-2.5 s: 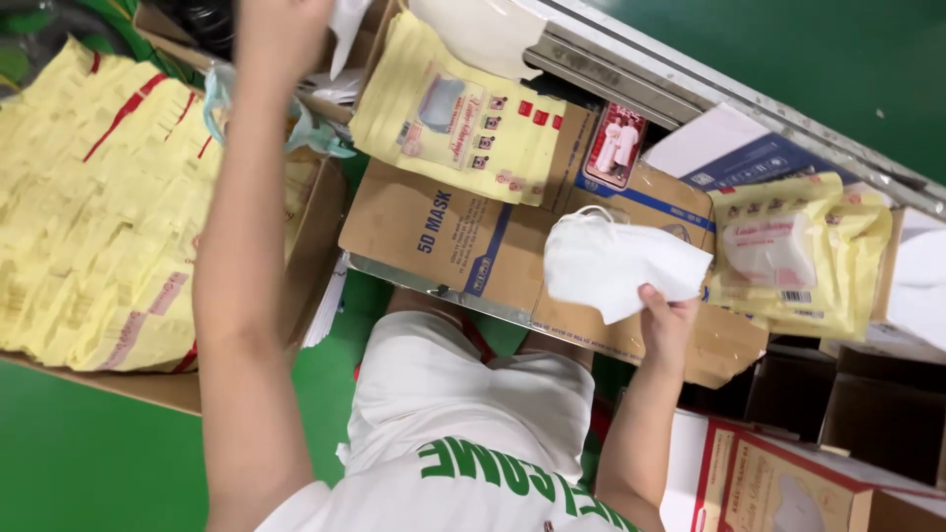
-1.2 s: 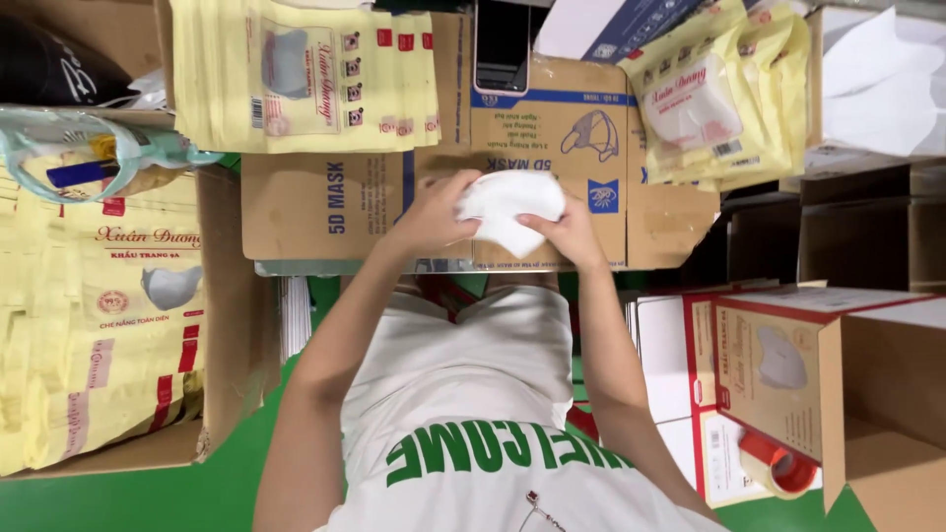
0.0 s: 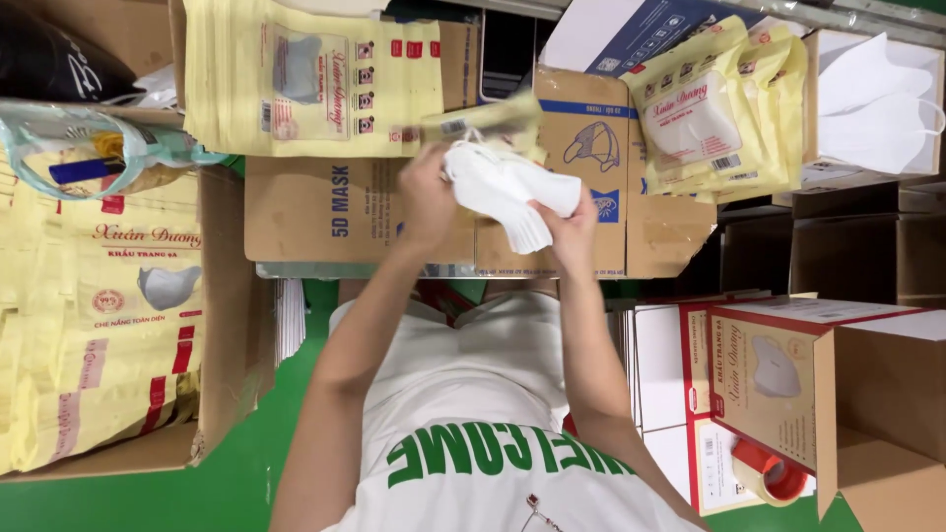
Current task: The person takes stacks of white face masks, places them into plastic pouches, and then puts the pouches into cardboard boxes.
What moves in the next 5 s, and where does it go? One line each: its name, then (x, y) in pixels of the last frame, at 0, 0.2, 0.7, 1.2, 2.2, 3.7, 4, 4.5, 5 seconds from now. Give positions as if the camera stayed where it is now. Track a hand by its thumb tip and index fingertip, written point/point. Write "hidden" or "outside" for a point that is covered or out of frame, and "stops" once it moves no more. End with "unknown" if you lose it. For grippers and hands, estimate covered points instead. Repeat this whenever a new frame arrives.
stack of white face masks: (510, 192) (561, 191) (545, 216) hidden hidden hidden hidden hidden hidden
yellow plastic mask pouch: (485, 130) (494, 123) (457, 226) (480, 220) (477, 246) (679, 106) stops
stack of white face masks: hidden hidden hidden hidden hidden hidden (657, 117) (541, 162) (518, 153)
left hand: (479, 172)/(469, 152) (512, 205)/(510, 193) (513, 222)/(498, 205) (506, 183)/(499, 185) (515, 226)/(515, 214) unknown
right hand: (538, 197)/(554, 175) (553, 190)/(577, 173) (539, 231)/(562, 171) (551, 236)/(544, 220) (524, 244)/(523, 237) (593, 204)/(615, 170) (549, 196)/(610, 150) (523, 228)/(576, 163) (520, 207)/(570, 160)

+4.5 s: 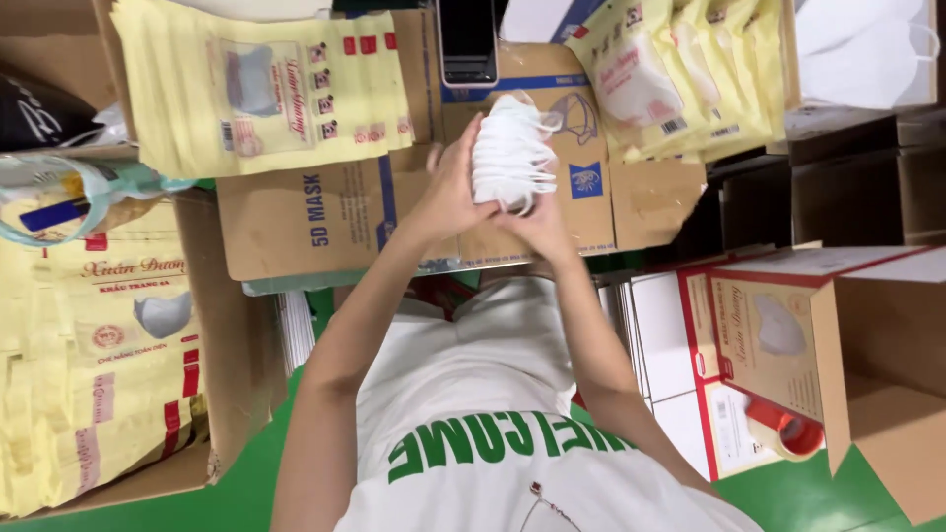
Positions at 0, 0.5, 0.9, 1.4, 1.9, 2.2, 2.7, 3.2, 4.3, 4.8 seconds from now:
stack of white face masks: (511, 152) (488, 146) (508, 173) (498, 193) (493, 175) (549, 194) (524, 228) hidden hidden hidden
yellow plastic mask pouch: (287, 92) (287, 92) (287, 92) (290, 96) (457, 121) (462, 142) (426, 236) (467, 219) (501, 215) (591, 84)
left hand: (503, 214)/(475, 123) (483, 184)/(463, 138) (365, 121)/(356, 106) (359, 110)/(336, 102) (464, 197)/(459, 182) (493, 210)/(489, 198) (489, 240)/(478, 227) (470, 187)/(464, 190) (476, 184)/(480, 182) (471, 214)/(466, 191)
right hand: (500, 221)/(548, 150) (495, 201)/(542, 147) (519, 196)/(530, 175) (521, 212)/(528, 190) (518, 194)/(527, 163) (541, 193)/(568, 174) (520, 248)/(535, 182) (539, 233)/(534, 214) (538, 229)/(563, 170) (604, 101)/(612, 53)

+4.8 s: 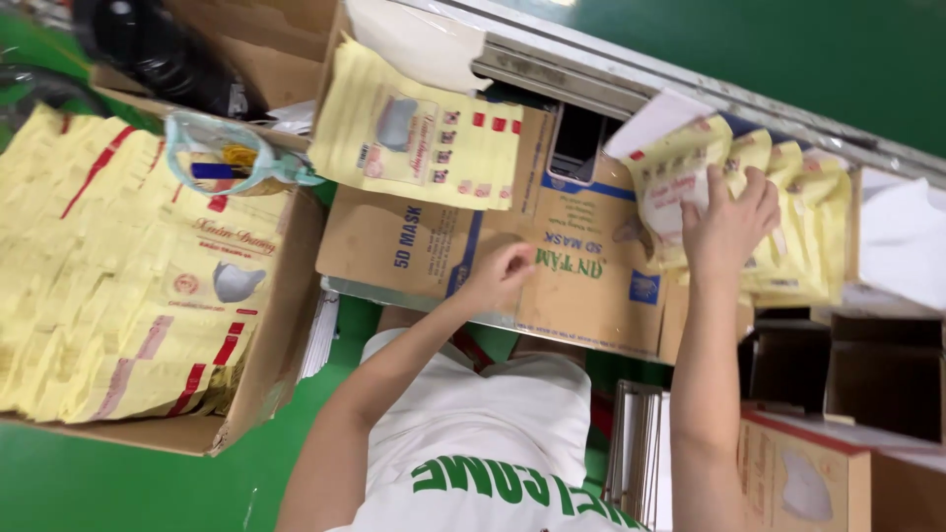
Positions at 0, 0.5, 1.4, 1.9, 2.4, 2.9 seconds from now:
yellow plastic mask pouch: (683, 192) (709, 183) stops
stack of white face masks: hidden hidden outside (596, 211) (586, 217) (619, 223)
left hand: (533, 268)/(534, 247) (546, 265)/(548, 255) outside (580, 251)/(583, 138) (565, 250)/(570, 193) (589, 250)/(603, 228)
right hand: (687, 209)/(708, 172) (551, 252)/(557, 231) (567, 241)/(580, 226) (592, 256)/(613, 227) (627, 222)/(622, 196) (688, 212)/(679, 198)

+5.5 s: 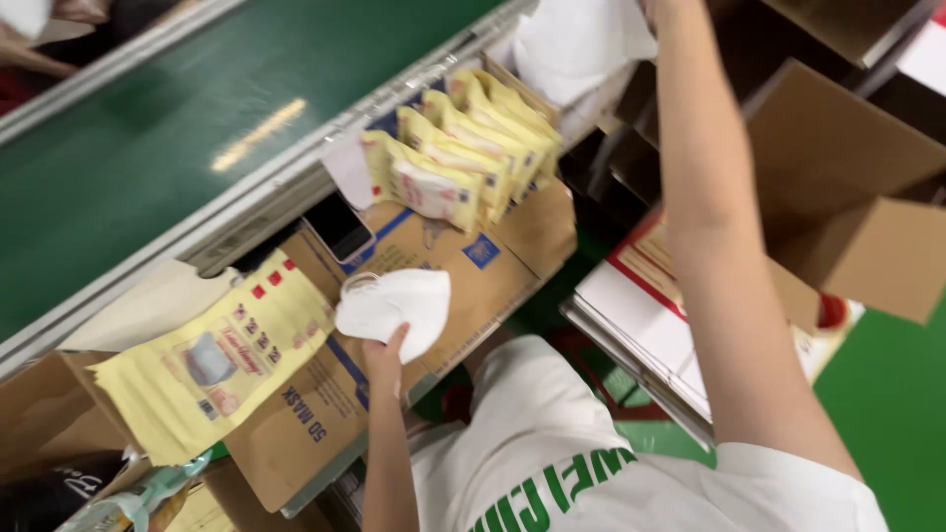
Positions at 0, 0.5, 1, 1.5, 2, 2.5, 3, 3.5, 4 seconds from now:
stack of white face masks: (395, 309) (389, 311) (340, 332) (16, 494) outside stops
stack of white face masks: hidden hidden hidden hidden hidden hidden (390, 305) (373, 340) (364, 339)
left hand: (405, 325)/(394, 314) (406, 326)/(399, 315) (381, 326)/(365, 308) (113, 456)/(73, 468) (49, 426)/outside unknown

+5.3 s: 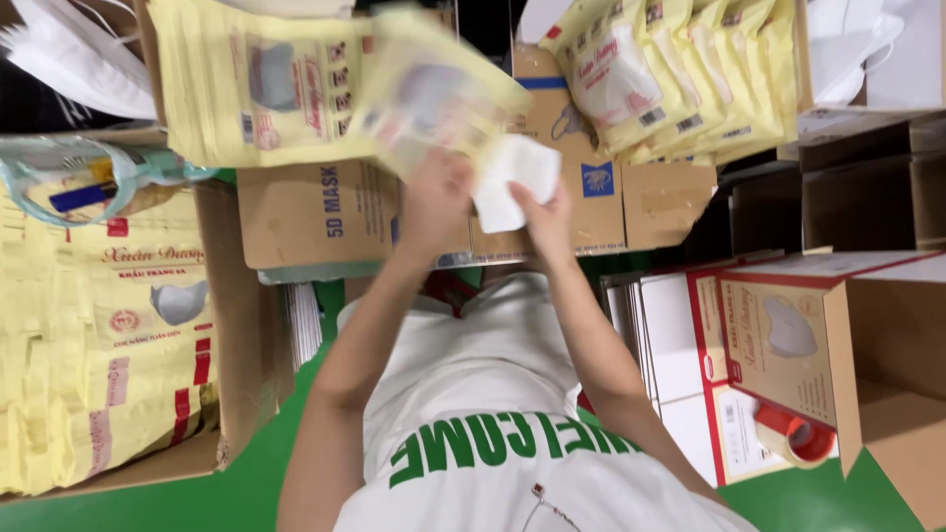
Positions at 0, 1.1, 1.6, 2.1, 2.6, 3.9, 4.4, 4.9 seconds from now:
stack of white face masks: (514, 180) (542, 204) hidden hidden hidden hidden hidden hidden
yellow plastic mask pouch: (432, 100) (445, 210) (454, 233) (472, 207) (513, 168) (625, 29) (591, 113) (633, 110)
bunch of filled yellow mask pouches: (721, 77) (721, 77) (721, 77) (721, 77) (721, 77) (738, 47) (775, 79) hidden
left hand: (442, 157)/(439, 155) (498, 215)/(492, 174) (505, 203)/(485, 187) (481, 157)/(481, 159) (457, 129)/(460, 123) (665, 52)/outside (557, 118)/(525, 53) (576, 124)/(549, 57)
right hand: (521, 186)/(531, 166) (552, 208)/(563, 170) (529, 228)/(519, 205) (541, 203)/(539, 183) (538, 198)/(555, 154) (679, 129)/(796, 115) (748, 127)/(794, 119) unknown

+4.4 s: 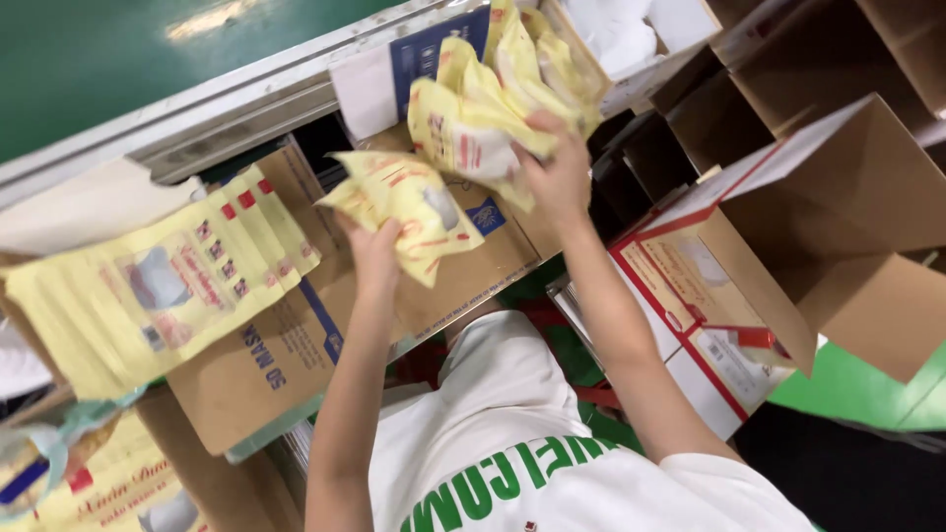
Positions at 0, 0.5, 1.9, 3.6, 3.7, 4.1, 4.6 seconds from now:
yellow plastic mask pouch: (402, 210) (422, 193) hidden hidden hidden hidden hidden
bunch of filled yellow mask pouches: (506, 106) hidden (754, 213) stops
filled yellow mask pouch: hidden (534, 107) (502, 110) (501, 101) stops
stack of white face masks: hidden hidden hidden hidden (6, 136) (386, 161) (359, 273)
left hand: (395, 220)/(340, 192) (407, 217)/(358, 184) (497, 169)/(475, 162) unknown

